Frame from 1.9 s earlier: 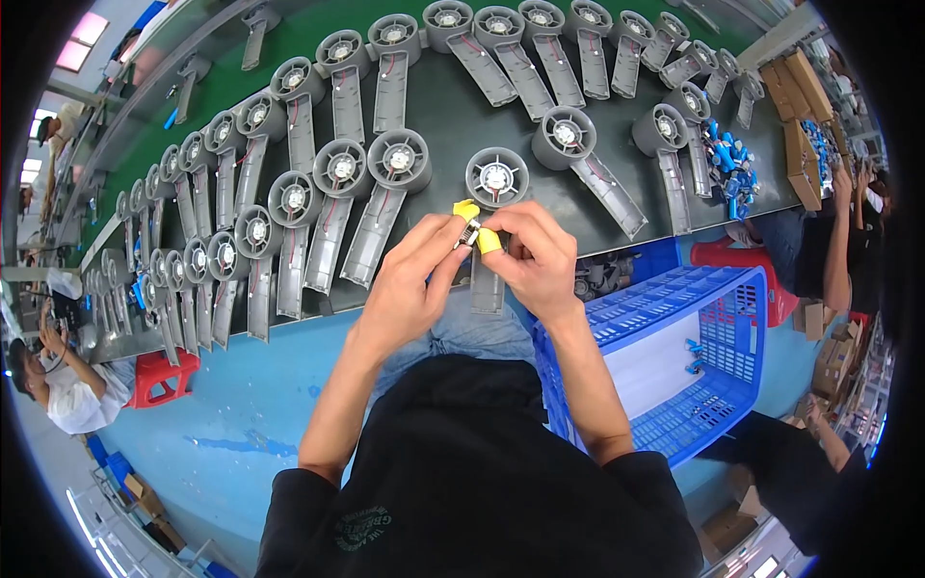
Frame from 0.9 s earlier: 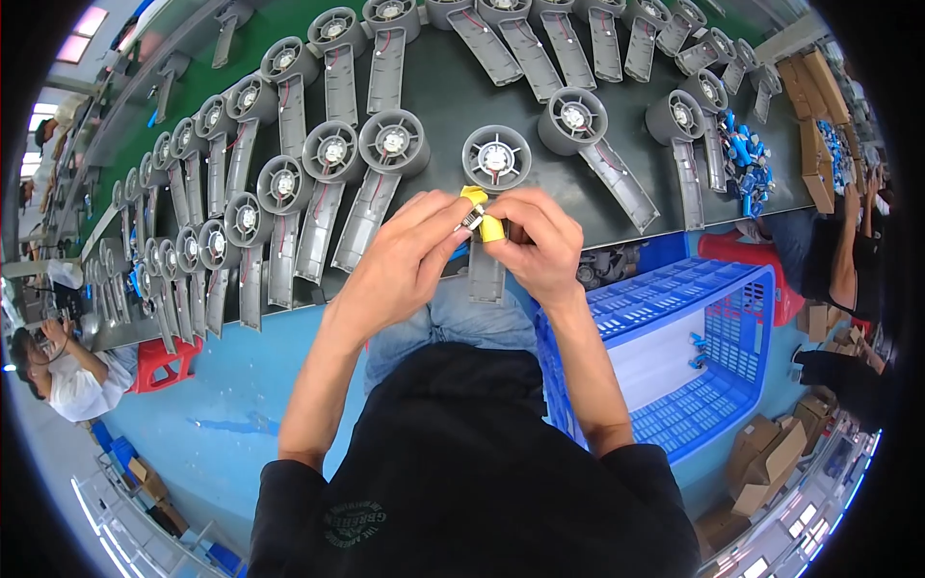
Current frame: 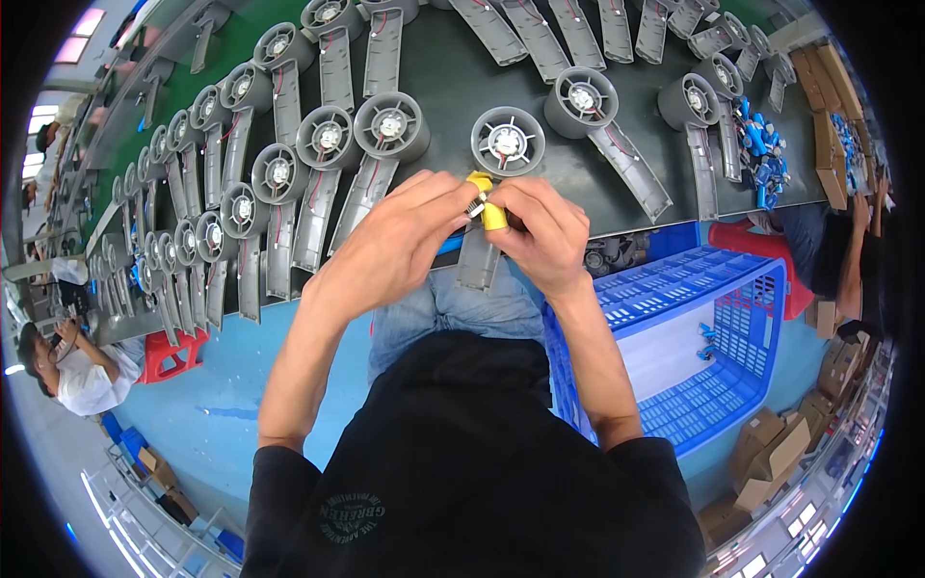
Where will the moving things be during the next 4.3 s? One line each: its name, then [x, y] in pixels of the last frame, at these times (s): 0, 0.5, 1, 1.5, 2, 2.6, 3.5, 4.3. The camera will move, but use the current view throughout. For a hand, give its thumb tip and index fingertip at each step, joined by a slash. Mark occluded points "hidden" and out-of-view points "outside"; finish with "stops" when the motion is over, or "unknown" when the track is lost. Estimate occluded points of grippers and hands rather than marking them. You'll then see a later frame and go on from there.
gray fan housing: [500, 172] [500, 172] outside [182, 17] stops
blue battery with circuit board: [468, 217] [465, 189] outside [162, 63] stops
gray fan housing: hidden hidden [148, 58] [194, 36] [172, 44] [467, 145] [483, 154] [483, 154]
blue battery with circuit board: hidden hidden hidden hidden hidden [740, 123] [567, 277] [484, 174]
left hand: [460, 222]/[474, 194] [464, 206]/[472, 178] outside [209, 46]/[187, 37] [169, 103]/[156, 68] [482, 226]/[455, 164] [521, 295]/[560, 196] [475, 192]/[471, 179]
right hand: [492, 209]/[498, 197] [511, 216]/[527, 175] outside outside [736, 65]/[730, 48] [742, 127]/[740, 109] [635, 225]/[558, 204] [514, 199]/[501, 174]

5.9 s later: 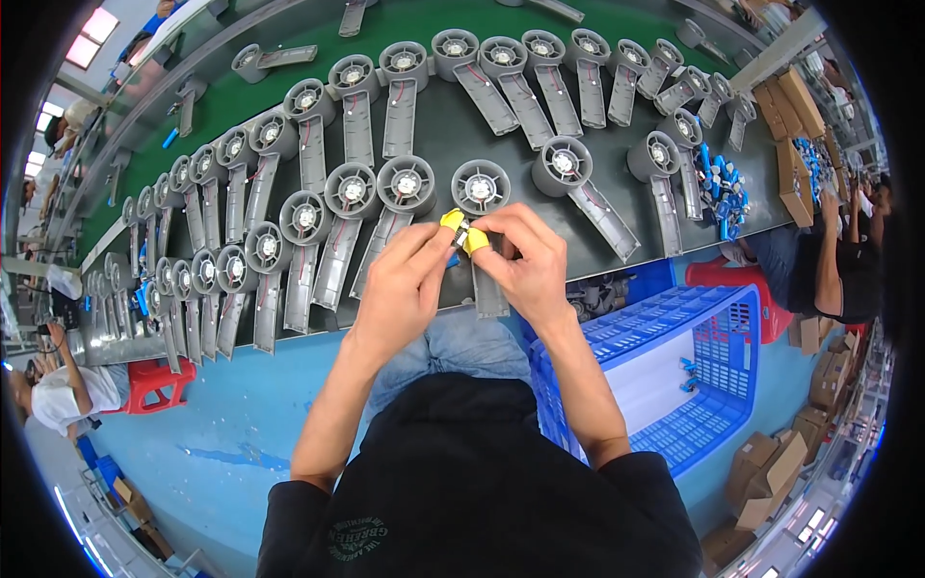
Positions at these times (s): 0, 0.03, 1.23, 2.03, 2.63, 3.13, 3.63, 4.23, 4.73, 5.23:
blue battery with circuit board: [458, 246] [458, 246] [458, 257] [453, 259] [446, 259] [443, 263] [439, 266] [437, 265] [440, 270] [434, 253]
left hand: [446, 253]/[449, 231] [446, 253]/[450, 231] [446, 257]/[459, 239] [441, 263]/[462, 240] [445, 252]/[456, 231] [453, 233]/[456, 228] [450, 239]/[451, 233] [449, 239]/[452, 235] [453, 240]/[451, 233] [454, 253]/[449, 225]
right hand: [480, 245]/[481, 227] [480, 245]/[482, 227] [477, 253]/[484, 237] [476, 254]/[482, 238] [474, 254]/[481, 238] [475, 247]/[478, 232] [471, 250]/[474, 236] [470, 252]/[470, 234] [470, 251]/[472, 234] [494, 272]/[493, 253]

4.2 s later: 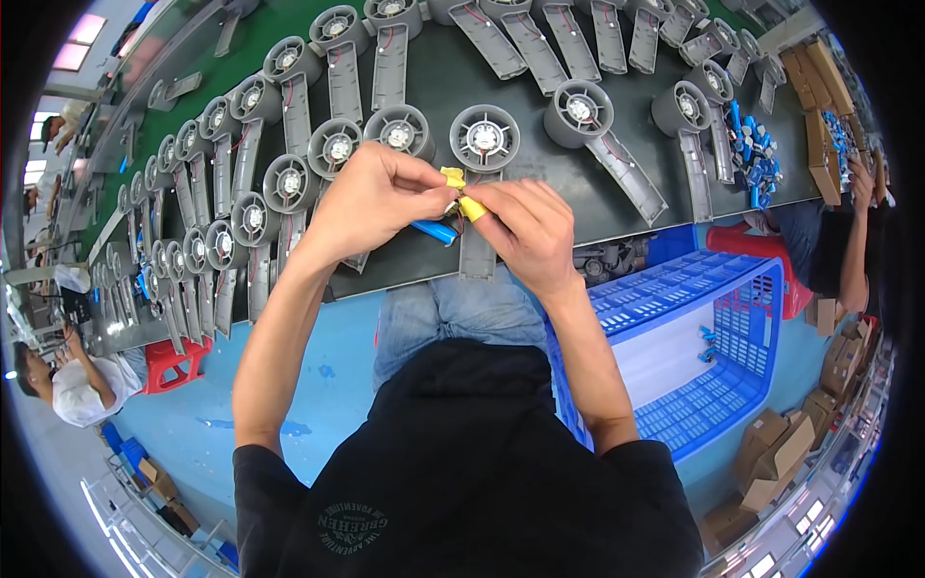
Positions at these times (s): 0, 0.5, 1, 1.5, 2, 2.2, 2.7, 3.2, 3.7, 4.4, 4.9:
gray fan housing: [483, 172] [483, 172] [481, 170] [228, 2] [217, 34] [204, 35] stops
blue battery with circuit board: [438, 227] [441, 232] [434, 213] [266, 36] [215, 54] [215, 54] [215, 54] [215, 54] [215, 54] hidden hidden
gray fan housing: hidden hidden hidden [142, 114] [142, 114] [140, 119] [108, 103] [405, 253] [475, 215] [496, 189] [485, 185]
gray fan housing: hidden hidden hidden [208, 40] [208, 40] [205, 46] outside [607, 269] hidden hidden hidden
left hand: [450, 198]/[454, 193] [454, 198]/[453, 191] [456, 213]/[449, 181] [248, 2]/outside [160, 87]/[136, 107] [164, 116]/[142, 132] [133, 133]/[108, 118] [371, 306]/[332, 216] [453, 266]/[434, 206] [479, 246]/[447, 184] [469, 244]/[452, 197]
right hand: [474, 211]/[474, 192] [475, 210]/[476, 192] [503, 233]/[503, 211] [302, 0]/[316, 4] [237, 14]/[262, 13] [204, 69]/[219, 74] [320, 11]/[320, 13] [590, 284]/[583, 282] [556, 255]/[556, 252] [748, 159]/[749, 139] [755, 157]/[749, 133]

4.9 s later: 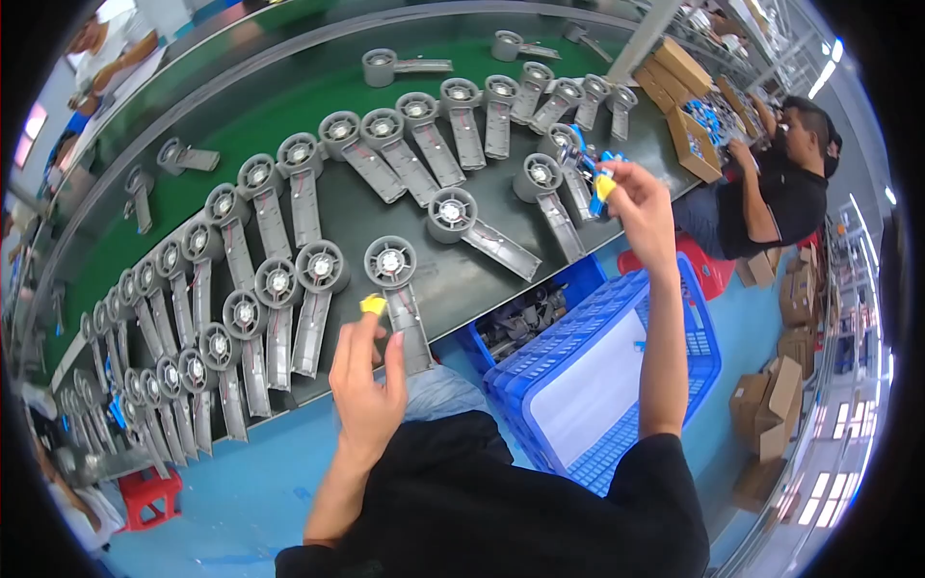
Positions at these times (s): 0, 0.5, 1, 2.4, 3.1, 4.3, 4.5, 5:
blue battery with circuit board: [597, 198] [460, 328] [379, 324] [401, 347] [403, 348] [405, 352] stops
left hand: [393, 336]/[372, 303] [409, 325]/[390, 281] [373, 340]/[359, 308] [387, 325]/[374, 310] [385, 327]/[379, 309] [381, 328]/[380, 307] [381, 330]/[382, 309] [386, 331]/[388, 310]
right hand: [607, 189]/[598, 171] [449, 339]/[430, 311] [430, 321]/[422, 306] [408, 313]/[401, 296] [405, 317]/[401, 300] [404, 322]/[404, 302] [404, 322]/[403, 301] [408, 315]/[404, 301]

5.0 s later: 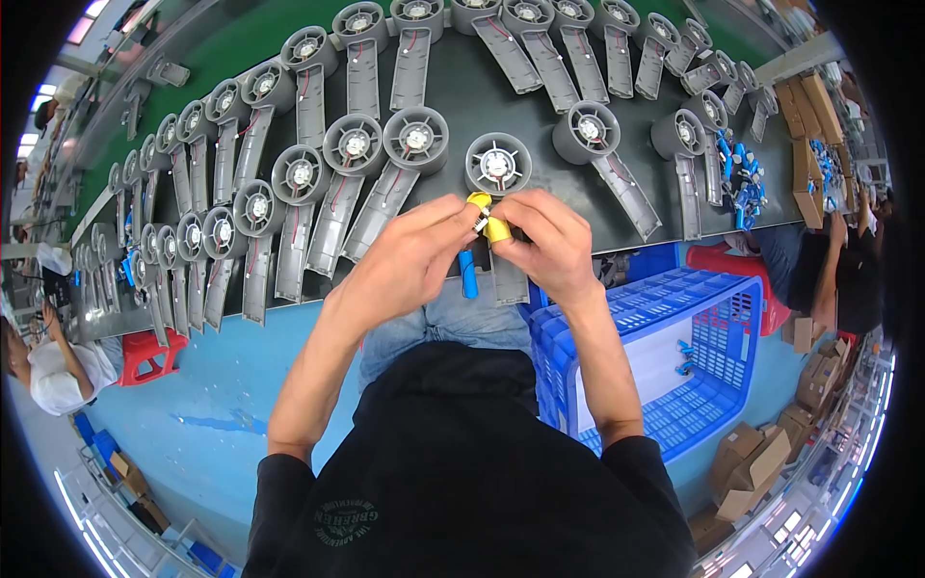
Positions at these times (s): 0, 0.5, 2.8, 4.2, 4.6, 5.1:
blue battery with circuit board: [468, 267] [470, 267] [179, 83] hidden hidden hidden
gray fan housing: [168, 71] [168, 71] [124, 123] [501, 188] stops
left hand: [469, 239]/[480, 215] [465, 236]/[479, 209] [127, 117]/[125, 108] [488, 258]/[470, 201] [490, 264]/[470, 208] [493, 269]/[472, 207]
right hand: [498, 227]/[502, 210] [496, 229]/[501, 211] [673, 185]/[680, 160] [735, 201]/[750, 196] [769, 198]/[775, 188] [796, 178]/[795, 166]

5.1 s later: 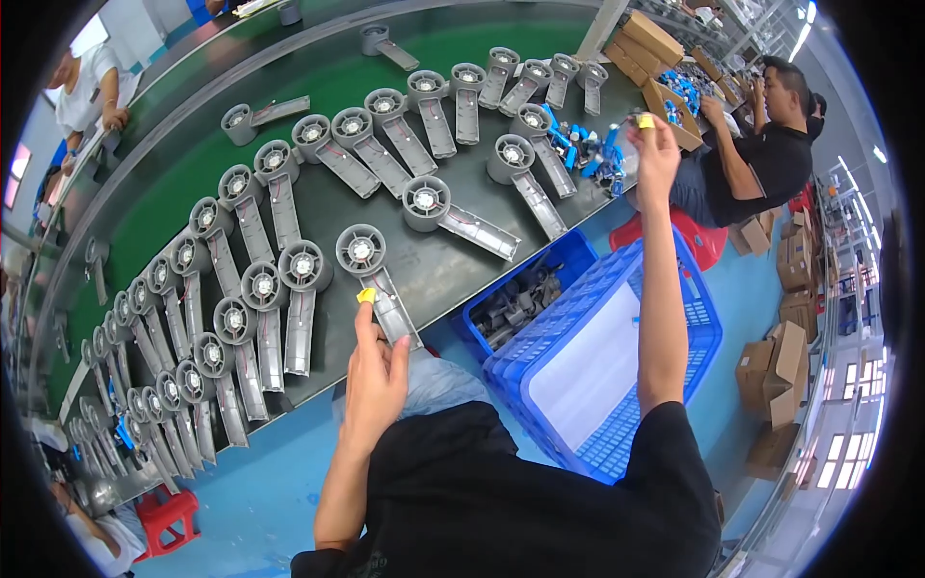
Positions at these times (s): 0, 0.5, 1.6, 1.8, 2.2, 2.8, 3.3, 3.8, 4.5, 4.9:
blue battery with circuit board: hidden hidden hidden hidden [638, 140] [465, 220] [412, 284] [392, 292] [351, 317] [361, 298]
left hand: [403, 341]/[367, 299] [404, 342]/[366, 303] [397, 343]/[359, 297] [397, 344]/[358, 298] [383, 340]/[348, 299] [460, 277]/[431, 227] [421, 298]/[401, 247] [387, 313]/[385, 290] [353, 308]/[340, 280] [362, 311]/[353, 297]
right hand: [643, 122]/[638, 112] [624, 158]/[635, 157] [632, 135]/[636, 122] [639, 134]/[641, 119] [649, 134]/[654, 118] [517, 187]/[515, 142] [441, 276]/[426, 204] [433, 293]/[420, 279] [386, 291]/[377, 275] [389, 295]/[379, 282]

